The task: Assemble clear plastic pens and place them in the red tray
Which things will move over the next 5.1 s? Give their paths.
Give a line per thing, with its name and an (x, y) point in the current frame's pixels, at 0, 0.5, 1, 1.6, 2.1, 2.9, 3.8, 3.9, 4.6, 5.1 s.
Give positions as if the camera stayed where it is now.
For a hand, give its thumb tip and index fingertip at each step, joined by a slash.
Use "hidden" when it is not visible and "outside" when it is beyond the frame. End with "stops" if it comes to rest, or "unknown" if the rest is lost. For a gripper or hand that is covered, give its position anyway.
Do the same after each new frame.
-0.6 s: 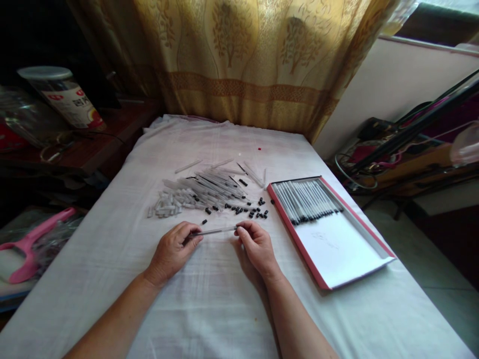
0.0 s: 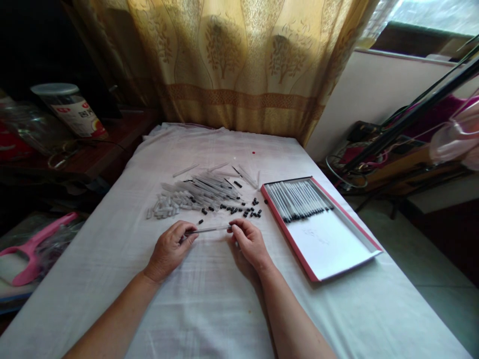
clear plastic pen: (210, 229) (212, 233) (217, 225) (222, 221) (213, 226) (210, 231) (285, 191) (309, 189) (308, 195) hidden
clear pen cap: hidden hidden hidden (183, 212) (190, 222) (195, 230) hidden hidden hidden hidden
left hand: (196, 234)/(196, 232) (200, 237)/(199, 236) (169, 212)/(168, 207) (185, 215)/(186, 213) (191, 220)/(187, 220) (199, 228)/(198, 228) (194, 223)/(192, 215) (197, 224)/(194, 218) (199, 226)/(197, 223) (198, 226)/(198, 223)
right hand: (232, 226)/(229, 226) (228, 232)/(230, 230) (233, 230)/(226, 225) (237, 224)/(233, 221) (231, 230)/(226, 227) (223, 234)/(217, 234) (294, 199)/(290, 194) (314, 196)/(312, 192) (306, 201)/(303, 199) (267, 190)/(263, 189)

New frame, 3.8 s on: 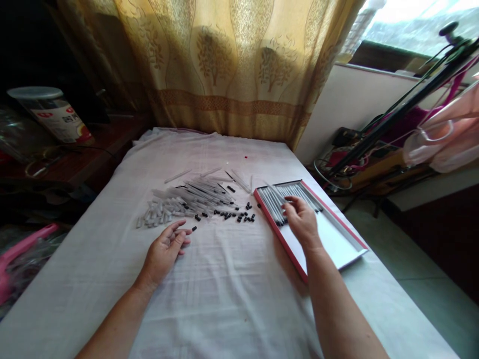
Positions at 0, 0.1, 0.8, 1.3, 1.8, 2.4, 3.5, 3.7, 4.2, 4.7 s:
clear plastic pen: (277, 195) (299, 192) (299, 198) hidden hidden hidden hidden hidden hidden hidden
clear plastic pen: hidden hidden hidden hidden hidden (212, 231) (202, 228) stops
left hand: (188, 230)/(185, 222) (190, 232)/(187, 225) (193, 234)/(190, 230) (192, 234)/(191, 230) (192, 235)/(192, 231) (192, 240)/(193, 225) (189, 238)/(194, 230) (188, 237)/(193, 228) (188, 237)/(194, 229) (192, 239)/(195, 230)
right hand: (285, 203)/(282, 198) (305, 199)/(302, 195) (297, 204)/(294, 202) (260, 195)/(256, 193) (224, 199)/(223, 199) (229, 228)/(226, 231) (243, 208)/(242, 209) (259, 201)/(258, 203) (258, 201)/(259, 204) (254, 202)/(255, 206)

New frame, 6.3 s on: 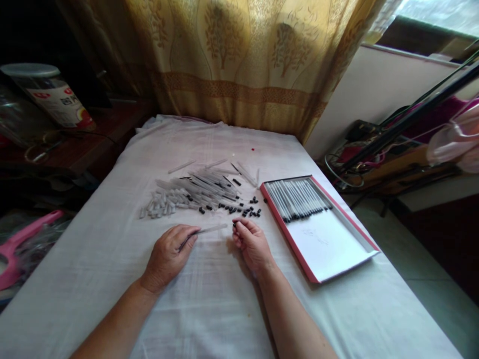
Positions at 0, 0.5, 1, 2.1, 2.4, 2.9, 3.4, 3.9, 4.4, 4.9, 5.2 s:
small black pen plug: (235, 224) (230, 227) (229, 228) (231, 235) (230, 229) (230, 232) (232, 230) (234, 228) (235, 227) (235, 227) (233, 231)
left hand: (196, 236)/(200, 231) (197, 237)/(201, 231) (197, 237)/(201, 231) (200, 240)/(203, 234) (198, 238)/(202, 232) (198, 238)/(202, 233) (196, 236)/(193, 238) (198, 236)/(194, 234) (198, 236)/(197, 239) (199, 236)/(195, 235) (204, 238)/(200, 237)
right hand: (236, 223)/(234, 222) (231, 227)/(229, 224) (229, 228)/(228, 224) (231, 226)/(236, 248) (232, 231)/(228, 222) (230, 232)/(227, 234) (234, 229)/(232, 233) (235, 226)/(234, 229) (237, 225)/(235, 229) (236, 226)/(234, 229) (231, 230)/(230, 225)

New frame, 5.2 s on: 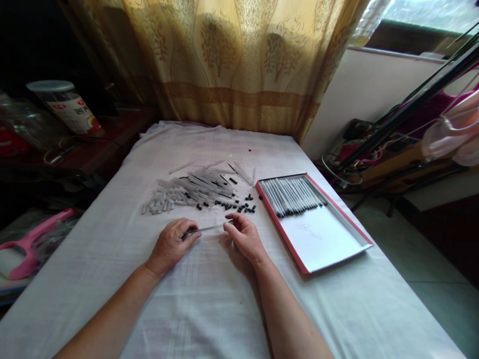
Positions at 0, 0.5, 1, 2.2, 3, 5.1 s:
clear plastic pen: (207, 228) (211, 224) (216, 220) (216, 220) (210, 229) hidden
left hand: (200, 232)/(196, 230) (201, 229)/(201, 227) (195, 220)/(195, 213) (191, 226)/(194, 221) (194, 231)/(199, 229) unknown
right hand: (225, 223)/(224, 219) (234, 216)/(229, 216) (237, 215)/(237, 218) (236, 216)/(234, 220) (223, 231)/(216, 233) (211, 208)/(216, 204)

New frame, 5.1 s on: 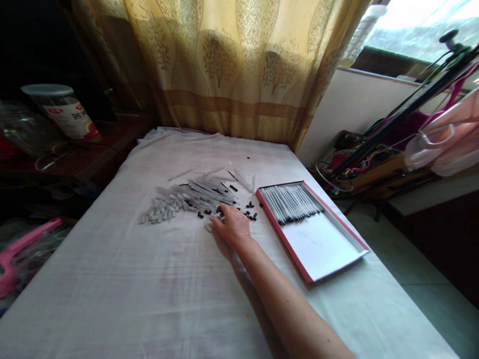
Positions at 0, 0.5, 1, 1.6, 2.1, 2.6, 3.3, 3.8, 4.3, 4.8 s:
clear plastic pen: hidden (225, 207) (200, 223) (201, 222) (203, 226) stops
thin black ink refill: hidden hidden (235, 192) (248, 194) (241, 217) (241, 217) (227, 223) hidden hidden hidden
right hand: (214, 217)/(218, 211) (238, 210)/(234, 213) (238, 199)/(235, 198) (256, 193)/(254, 194) (269, 208)/(270, 210) (268, 208)/(269, 211) (250, 215)/(250, 217) (237, 219)/(231, 215) (243, 204)/(241, 199) (242, 204)/(239, 199)

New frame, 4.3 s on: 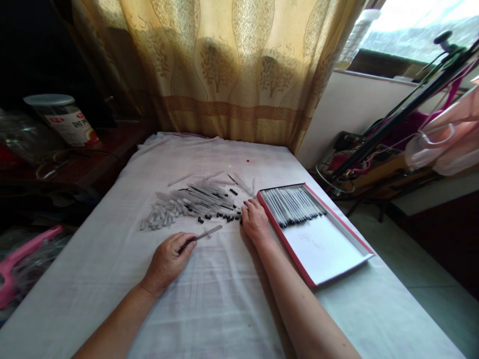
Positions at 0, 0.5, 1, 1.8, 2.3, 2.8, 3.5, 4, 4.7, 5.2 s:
clear plastic pen: (205, 234) (205, 233) (205, 234) (187, 229) (179, 221) (178, 222) (200, 257) (208, 254) (222, 245) (223, 245)
small black pen plug: hidden hidden hidden hidden hidden hidden (250, 248) (237, 252) (242, 238) (242, 239)
pile of clear pen parts: (199, 199) (199, 199) (199, 199) (199, 199) (194, 203) (179, 212) (187, 216) stops
left hand: (194, 242)/(197, 239) (195, 241)/(197, 239) (194, 242)/(197, 238) (186, 234)/(187, 230) (180, 229)/(182, 227) (179, 230)/(180, 225) (195, 266)/(198, 256) (199, 264)/(201, 255) (209, 255)/(216, 247) (209, 254)/(215, 246)
right hand: (244, 208)/(241, 203) (242, 208)/(239, 203) (242, 205)/(240, 203) (236, 180)/(242, 181) (204, 196)/(209, 191) (190, 221)/(193, 209) (250, 254)/(246, 250) (238, 252)/(235, 243) (242, 240)/(241, 236) (241, 241)/(240, 237)

